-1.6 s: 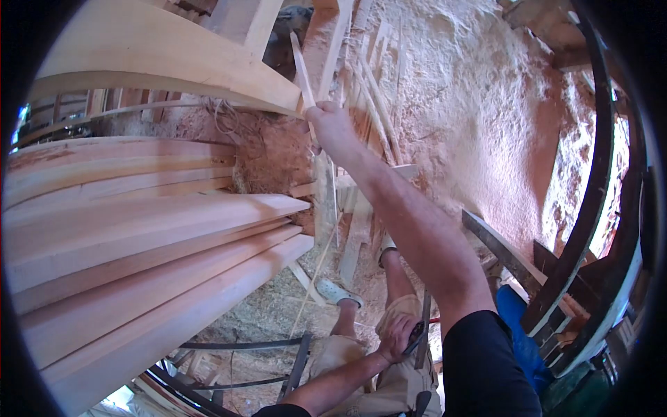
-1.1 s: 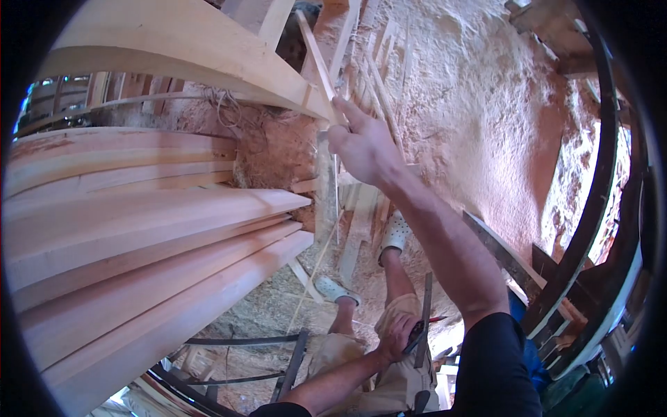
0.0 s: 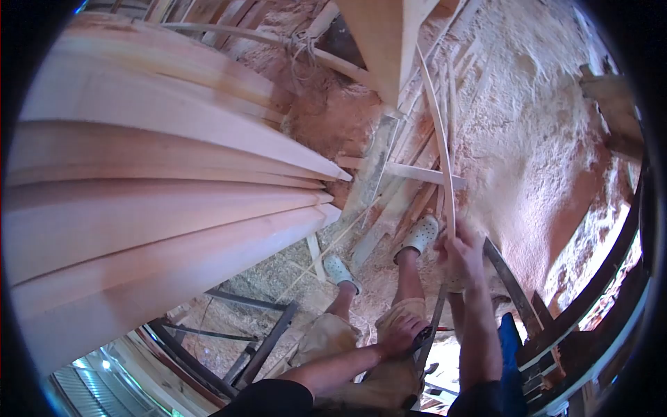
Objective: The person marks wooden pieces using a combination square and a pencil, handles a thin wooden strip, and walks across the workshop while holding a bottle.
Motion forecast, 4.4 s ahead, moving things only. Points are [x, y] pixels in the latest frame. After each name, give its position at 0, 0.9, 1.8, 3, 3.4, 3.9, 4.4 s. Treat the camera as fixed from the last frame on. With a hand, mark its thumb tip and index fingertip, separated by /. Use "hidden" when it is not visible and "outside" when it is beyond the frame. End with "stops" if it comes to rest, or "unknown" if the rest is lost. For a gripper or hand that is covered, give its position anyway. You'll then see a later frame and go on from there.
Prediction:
thin wooden strip: [442, 146] [375, 200] [365, 169] [357, 198] [366, 182] [360, 194] [352, 193]
combination square with red pencil: [427, 334] [414, 344] [410, 348] [395, 358] stops
left hand: [421, 337]/[428, 323] [409, 344]/[417, 330] [409, 345]/[416, 330] [390, 359]/[398, 344] stops
right hand: [449, 237]/[444, 221] [396, 252]/[393, 257] [379, 210]/[378, 219] [371, 227]/[370, 238] [371, 207]/[371, 215] [370, 220]/[369, 230] [359, 214]/[358, 224]

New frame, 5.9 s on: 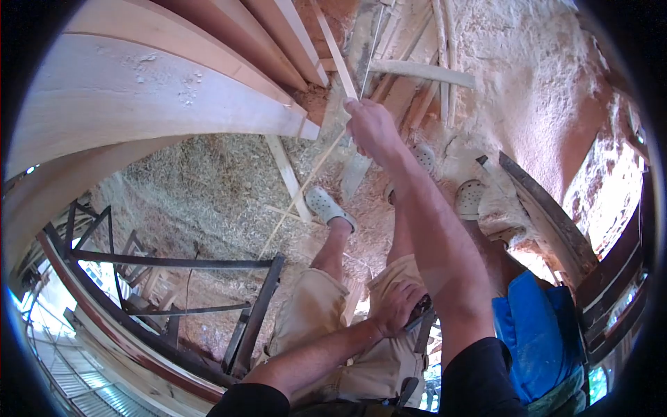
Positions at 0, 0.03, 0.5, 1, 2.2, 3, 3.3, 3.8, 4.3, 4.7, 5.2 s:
thin wooden strip: [336, 54] [339, 56] [448, 94] [598, 78] [575, 71] [575, 71] [575, 71] hidden hidden hidden hidden
combination square with red pencil: [423, 313] [424, 312] [372, 301] [315, 285] [194, 327] [191, 322] [191, 317] [282, 373] [349, 397] [373, 387] [395, 397]
left hand: [419, 315]/[426, 288] [419, 315]/[426, 288] [421, 310]/[426, 290] [307, 297]/[305, 277] [198, 341]/[200, 329] [194, 331]/[199, 330] [197, 327]/[205, 329] [289, 379]/[292, 373] [357, 402]/[362, 397] [379, 392]/[381, 386] [398, 400]/[402, 394]
right hand: [350, 101]/[349, 119] [353, 106]/[352, 123] [445, 260]/[441, 259] [500, 189]/[511, 174] [454, 322]/[451, 320] [430, 355]/[424, 356] [439, 344]/[436, 344] [456, 296]/[456, 293] [442, 316]/[447, 309] [343, 366]/[347, 361] [346, 406]/[346, 398]

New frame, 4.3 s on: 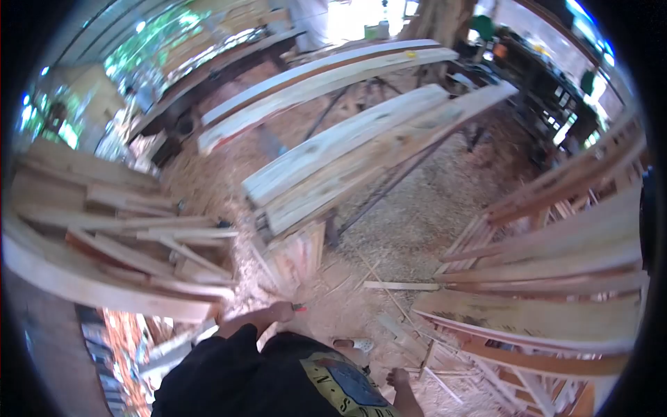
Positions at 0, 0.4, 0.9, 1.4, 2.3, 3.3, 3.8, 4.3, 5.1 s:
combination square with red pencil: [297, 308] [238, 303] [197, 313] [189, 303] [159, 216] [171, 136] [192, 100] [209, 84] [266, 58]
left hand: [292, 314]/[287, 315] [231, 309]/[231, 309] [197, 317]/[199, 320] [188, 308]/[191, 308] [162, 218]/[163, 220] [171, 138]/[171, 140] [192, 100]/[192, 103] [211, 83]/[209, 88] [267, 60]/[265, 63]
right hand: [392, 369]/[390, 370] [360, 320]/[358, 322] [262, 292]/[266, 291] [231, 269]/[236, 271] [172, 166]/[175, 166] [184, 107]/[187, 107] [198, 97]/[201, 99] [244, 79]/[248, 81] [286, 73]/[287, 76]

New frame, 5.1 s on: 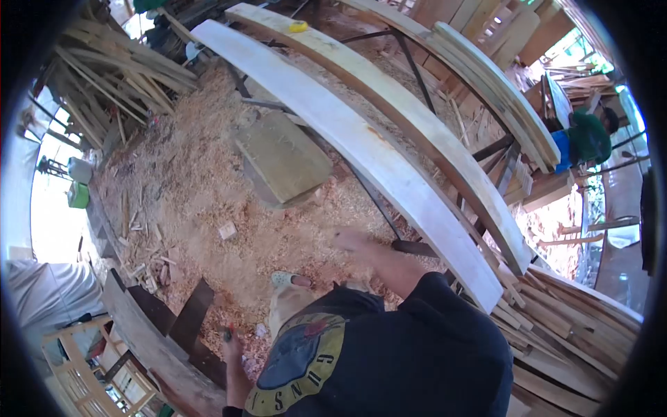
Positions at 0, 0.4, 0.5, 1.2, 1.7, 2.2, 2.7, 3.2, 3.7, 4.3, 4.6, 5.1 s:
combination square with red pencil: [226, 334] [181, 286] [182, 283] [130, 248] [105, 221] [83, 200] [79, 211] [63, 206] [69, 210] [68, 188] [64, 185] [51, 187]
left hand: [234, 329]/[239, 331] [186, 289]/[189, 288] [186, 286]/[187, 286] [129, 245]/[134, 254] [105, 218]/[109, 224] [83, 197]/[85, 200] [79, 206]/[82, 212] [62, 203]/[65, 206] [68, 207]/[70, 209] [67, 186]/[70, 188] [63, 184]/[66, 184] [50, 187]/[51, 189]
right hand: [333, 240]/[334, 239] [323, 255]/[326, 259] [306, 249]/[309, 255] [171, 132]/[173, 134] [146, 131]/[147, 132] [130, 135]/[131, 136] [79, 134]/[80, 134] [72, 155]/[74, 154] [65, 166]/[67, 166] [63, 191]/[63, 192] [60, 190]/[61, 188] [56, 189]/[56, 192]

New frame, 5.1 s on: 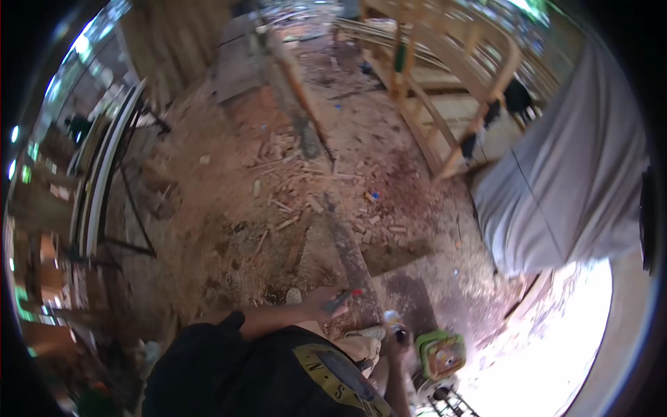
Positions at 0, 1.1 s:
combination square with red pencil: [341, 300] [165, 218]
left hand: [346, 304]/[348, 301] [175, 227]/[163, 211]
right hand: [394, 334]/[399, 329] [187, 237]/[184, 223]

